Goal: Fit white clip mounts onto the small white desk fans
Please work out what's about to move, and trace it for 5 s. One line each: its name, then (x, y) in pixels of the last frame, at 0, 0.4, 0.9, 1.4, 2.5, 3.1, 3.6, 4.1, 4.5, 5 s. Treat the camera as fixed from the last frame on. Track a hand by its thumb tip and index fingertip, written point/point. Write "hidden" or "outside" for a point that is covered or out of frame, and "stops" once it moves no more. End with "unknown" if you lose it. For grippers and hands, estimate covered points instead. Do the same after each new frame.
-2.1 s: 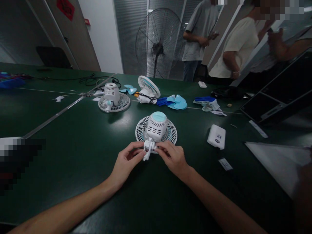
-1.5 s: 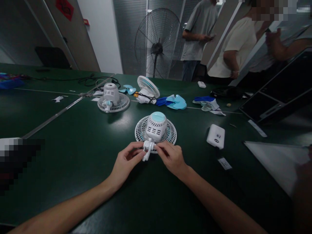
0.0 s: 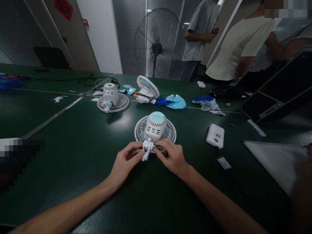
white desk fan with blue cap: (156, 129) (156, 129) (156, 129) (156, 130) (156, 131) (99, 132) (55, 106) stops
white desk fan without cap: (113, 99) (113, 99) (113, 99) (113, 99) (113, 99) (113, 99) (113, 99) (114, 98) (113, 99) (109, 105)
white clip mount: (147, 150) (147, 150) (147, 149) (148, 149) (144, 148) (64, 141) (47, 112) (51, 118) stops
white clip mount: (107, 108) (107, 108) (107, 108) (107, 108) (107, 108) (107, 108) (107, 108) (111, 112) (113, 115) (121, 119)
left hand: (144, 153)/(145, 146) (144, 153)/(145, 146) (144, 153)/(145, 146) (144, 152)/(145, 146) (140, 151)/(149, 144) (79, 145)/(81, 137) (58, 105)/(48, 109) (113, 105)/(110, 100) (116, 103)/(110, 97) (117, 113)/(118, 103)
right hand: (156, 150)/(155, 145) (156, 148)/(156, 147) (157, 149)/(155, 146) (157, 149)/(155, 147) (159, 149)/(154, 146) (165, 147)/(159, 147) stops

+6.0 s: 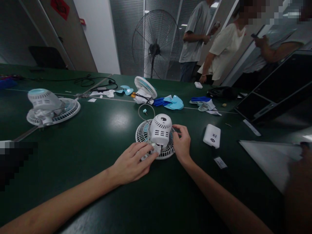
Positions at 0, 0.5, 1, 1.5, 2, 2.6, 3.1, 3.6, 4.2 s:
white clip mount: (153, 150) (143, 160) (140, 159) (150, 162) (151, 161) (150, 156) stops
light blue knob screw: (145, 111) (142, 115) (181, 108) (172, 150) (168, 154) (160, 149) (158, 150) stops
left hand: (148, 162)/(156, 155) (144, 165)/(145, 156) (145, 163)/(144, 157) (149, 166)/(150, 159) (149, 166)/(150, 158) (148, 161)/(148, 151) stops
right hand: (177, 132)/(173, 126) (145, 118)/(138, 115) (180, 109)/(180, 104) (170, 152)/(168, 147) (167, 158)/(164, 152) (165, 156)/(159, 150) (161, 155)/(155, 150) (160, 156)/(155, 150) (164, 156)/(157, 150)

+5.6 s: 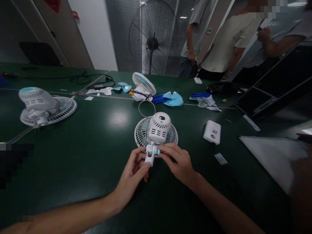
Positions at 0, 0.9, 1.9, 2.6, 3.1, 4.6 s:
right hand: (162, 154)/(158, 150) (164, 154)/(158, 150) (165, 154)/(158, 149) (162, 153)/(160, 150) (162, 153)/(160, 150) (169, 157)/(157, 154)

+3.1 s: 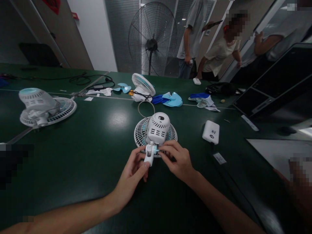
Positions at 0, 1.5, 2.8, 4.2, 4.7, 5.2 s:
right hand: (161, 153)/(159, 150) (168, 156)/(157, 154) stops

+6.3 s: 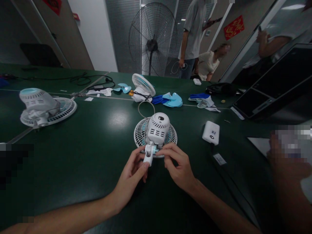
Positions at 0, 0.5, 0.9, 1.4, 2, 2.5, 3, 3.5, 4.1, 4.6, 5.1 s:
white desk fan with blue cap: (46, 109) (46, 109) (46, 109) (46, 109) (46, 109) (46, 109) (46, 109) (46, 108) (45, 107) (73, 125) (148, 139)
white desk fan without cap: (156, 133) (157, 133) (157, 133) (156, 132) (157, 135) (116, 120) (112, 96) stops
white clip mount: (40, 122) (40, 122) (40, 122) (40, 122) (40, 122) (40, 122) (40, 122) (49, 124) (56, 127) (81, 146) (107, 183)
white clip mount: (148, 155) (148, 155) (149, 155) (148, 155) (142, 153) (89, 124) (102, 104) (104, 105) stops
light blue knob screw: (155, 150) (155, 150) (155, 150) (155, 151) (147, 150) (94, 123) (107, 100) stops
left hand: (147, 161)/(146, 148) (147, 162)/(146, 148) (147, 162)/(146, 148) (147, 162)/(146, 149) (146, 156)/(146, 143) (100, 125)/(96, 118) (108, 105)/(101, 99) (51, 118)/(40, 109) (56, 112)/(39, 109) (83, 133)/(77, 130) (150, 161)/(150, 156)
right hand: (166, 155)/(157, 153) (166, 153)/(158, 152) (166, 153)/(158, 152) (165, 154)/(158, 153) (168, 156)/(162, 144) (169, 156)/(160, 146) (168, 156)/(158, 150) (166, 156)/(157, 154) (165, 157)/(156, 155) (164, 157)/(155, 155) (163, 156)/(157, 153)

